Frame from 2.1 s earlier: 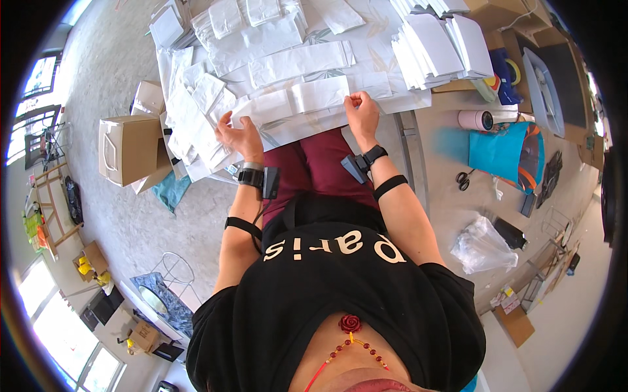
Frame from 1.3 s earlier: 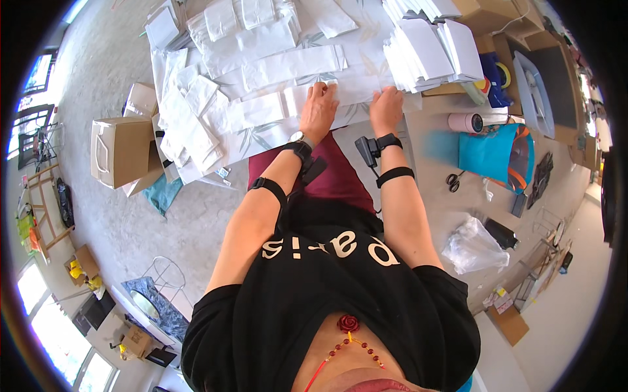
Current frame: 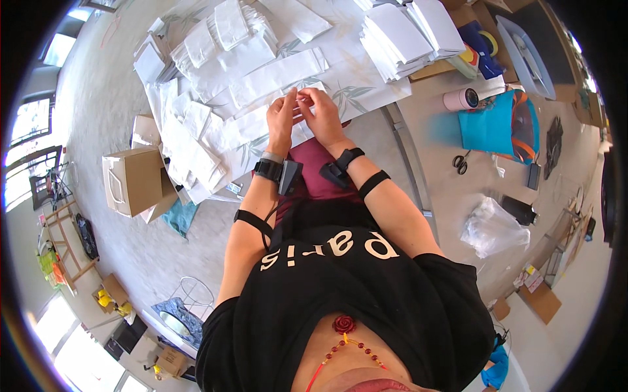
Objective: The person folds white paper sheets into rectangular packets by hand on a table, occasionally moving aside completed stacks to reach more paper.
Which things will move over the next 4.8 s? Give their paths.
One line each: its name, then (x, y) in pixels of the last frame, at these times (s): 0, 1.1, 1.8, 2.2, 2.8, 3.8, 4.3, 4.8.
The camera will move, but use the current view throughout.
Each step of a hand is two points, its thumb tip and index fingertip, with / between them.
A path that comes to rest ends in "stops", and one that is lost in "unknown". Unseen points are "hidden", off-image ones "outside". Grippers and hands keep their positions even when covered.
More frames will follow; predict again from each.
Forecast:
long translucent white strip: (310, 92) (307, 100) (304, 101) (296, 104) (279, 113) (243, 119) (306, 98) (315, 96)
left hand: (289, 91)/(299, 98) (284, 103)/(281, 107) (284, 109)/(279, 111) (251, 122)/(237, 121) (240, 138)/(230, 141) (273, 123)/(240, 119) (273, 125)/(263, 117) (274, 125)/(268, 117)
right hand: (301, 101)/(302, 93) (321, 92)/(318, 88) (325, 102)/(319, 86) (327, 103)/(321, 85) (302, 114)/(294, 103) (305, 68)/(304, 63) (356, 65)/(355, 61) (362, 72)/(365, 67)

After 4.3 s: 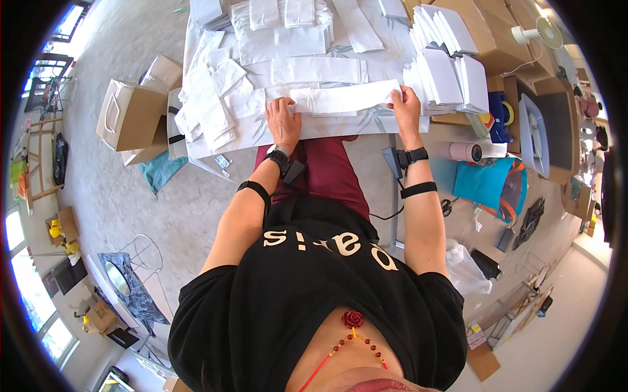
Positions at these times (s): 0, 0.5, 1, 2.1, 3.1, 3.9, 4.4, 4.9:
long translucent white strip: (353, 97) (353, 101) (355, 102) (378, 103) stops
white folding paper sheet: (294, 100) (294, 99) (294, 99) (296, 101) (338, 96) (337, 101) (331, 103) (331, 103)
left hand: (296, 113)/(291, 101) (297, 113)/(295, 103) (298, 113)/(296, 104) (301, 102)/(296, 100) (340, 108)/(323, 93) (330, 118)/(325, 95) (334, 133)/(330, 100) (328, 86)/(332, 79)
right hand: (392, 90)/(392, 86) (392, 98)/(395, 95) (346, 101)/(347, 90) (313, 112)/(313, 94) (353, 98)/(352, 93) (350, 101)/(355, 91) (334, 110)/(338, 94) (324, 123)/(336, 96)

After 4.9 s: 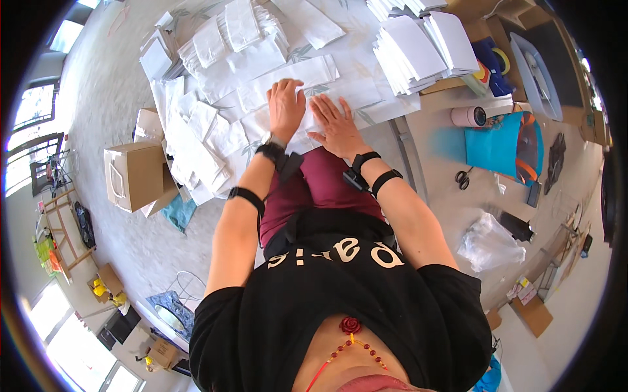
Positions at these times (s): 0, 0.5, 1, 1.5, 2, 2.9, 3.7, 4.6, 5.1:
white paper strip: (289, 76) (281, 83) (280, 81) (279, 80) (277, 81) (275, 81) (218, 87) (289, 121) (288, 123)
left hand: (301, 94)/(301, 86) (314, 77)/(310, 75) (316, 78)/(311, 77) (311, 76)/(305, 76) (311, 77)/(306, 76) (314, 77)/(308, 77) (201, 98)/(203, 96) (287, 120)/(286, 118) (284, 123)/(283, 121)

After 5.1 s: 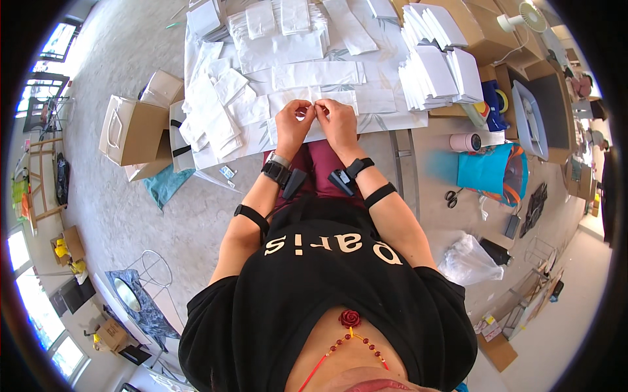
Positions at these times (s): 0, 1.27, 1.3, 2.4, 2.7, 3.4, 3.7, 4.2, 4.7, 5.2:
left hand: (312, 107)/(310, 106) (271, 135)/(262, 138) (272, 135)/(262, 137) (272, 106)/(261, 101) (278, 124)/(260, 113) (282, 127)/(271, 125) (278, 110)/(271, 110) (277, 106)/(269, 110) (276, 109)/(269, 109) (275, 111)/(267, 111)
right hand: (317, 107)/(318, 105) (343, 115)/(346, 111) (343, 114)/(347, 111) (354, 108)/(357, 109) (354, 109)/(357, 110) stops

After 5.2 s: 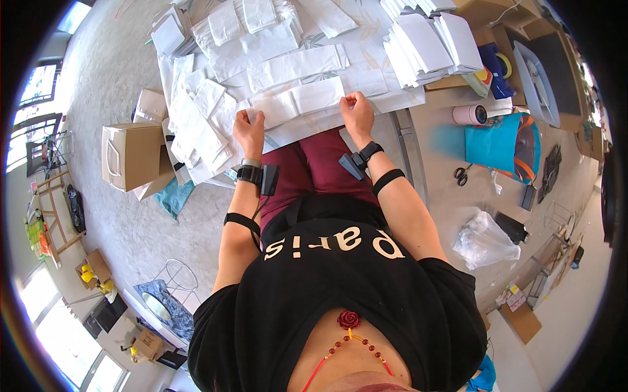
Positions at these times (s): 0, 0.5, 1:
left hand: (260, 112)/(252, 113) (260, 114)/(249, 111) (327, 95)/(328, 85)

